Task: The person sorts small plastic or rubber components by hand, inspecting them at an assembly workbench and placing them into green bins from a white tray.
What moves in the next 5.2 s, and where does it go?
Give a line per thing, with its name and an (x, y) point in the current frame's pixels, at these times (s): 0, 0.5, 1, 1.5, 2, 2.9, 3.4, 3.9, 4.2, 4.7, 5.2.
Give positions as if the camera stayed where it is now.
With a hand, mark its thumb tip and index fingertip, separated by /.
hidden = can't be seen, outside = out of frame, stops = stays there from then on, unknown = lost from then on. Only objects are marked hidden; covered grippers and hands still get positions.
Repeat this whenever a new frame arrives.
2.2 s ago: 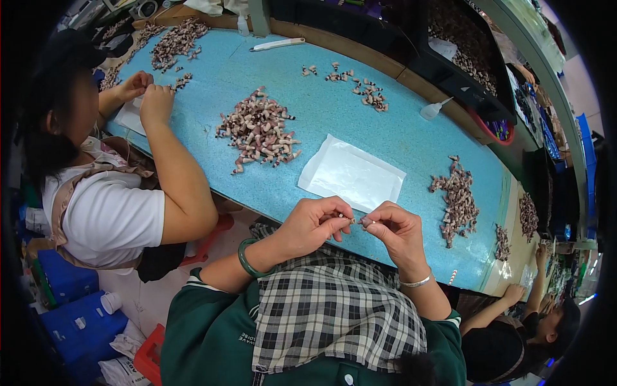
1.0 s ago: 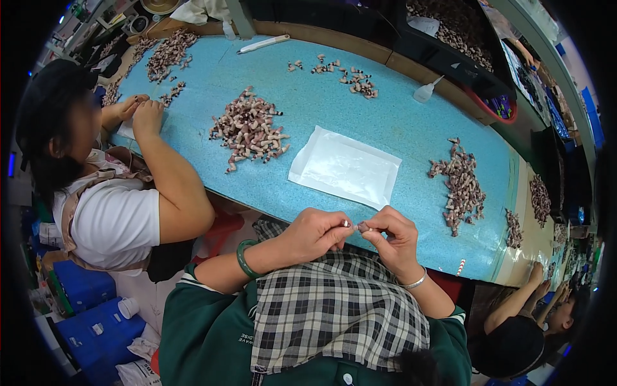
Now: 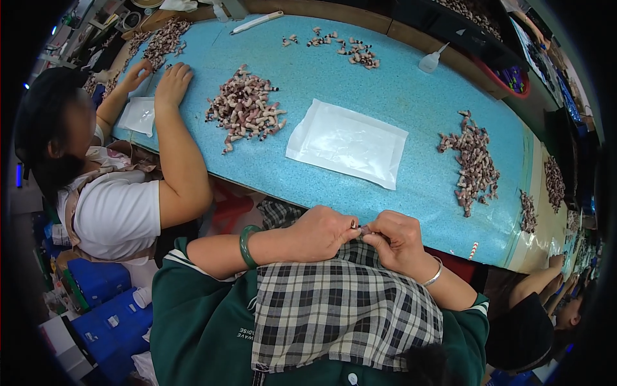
small cream doll limb with dark tip: (356, 227) (358, 227) (357, 235) (360, 252) (370, 266) (384, 278) (386, 278) (371, 269) (361, 275) (352, 283) (351, 287)
small mauve doll body: (366, 231) (370, 231) (370, 239) (371, 254) (378, 265) (391, 274) (393, 275) (378, 271) (369, 278) (361, 284) (360, 288)
left hand: (359, 234)/(346, 235) (362, 235)/(346, 237) (361, 243)/(344, 245) (363, 262)/(354, 258) (370, 273)/(357, 267) (374, 285)/(365, 276) (375, 284)/(366, 278) (371, 278)/(354, 280) (359, 284)/(349, 289) (351, 293)/(341, 292) (350, 296)/(341, 291)
right hand: (366, 237)/(369, 233) (368, 237)/(368, 233) (368, 245)/(368, 243) (368, 261)/(374, 258) (374, 270)/(380, 264) (382, 279)/(389, 269) (385, 279)/(391, 274) (374, 277)/(374, 276) (366, 283)/(364, 280) (360, 288)/(354, 286) (359, 293)/(355, 287)

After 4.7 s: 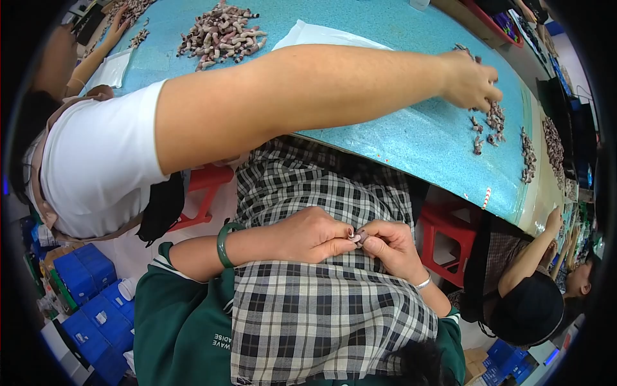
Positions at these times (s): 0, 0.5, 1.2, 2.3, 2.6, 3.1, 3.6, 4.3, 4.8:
right hand: (363, 241)/(354, 241) (362, 248)/(355, 242) (364, 237)/(357, 245) (355, 242)/(366, 247) stops

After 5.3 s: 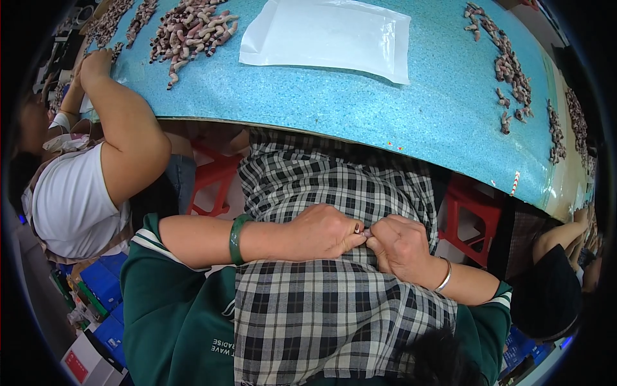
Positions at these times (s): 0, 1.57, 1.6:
right hand: (367, 239)/(379, 240) (370, 227)/(366, 224) (371, 228)/(366, 223)

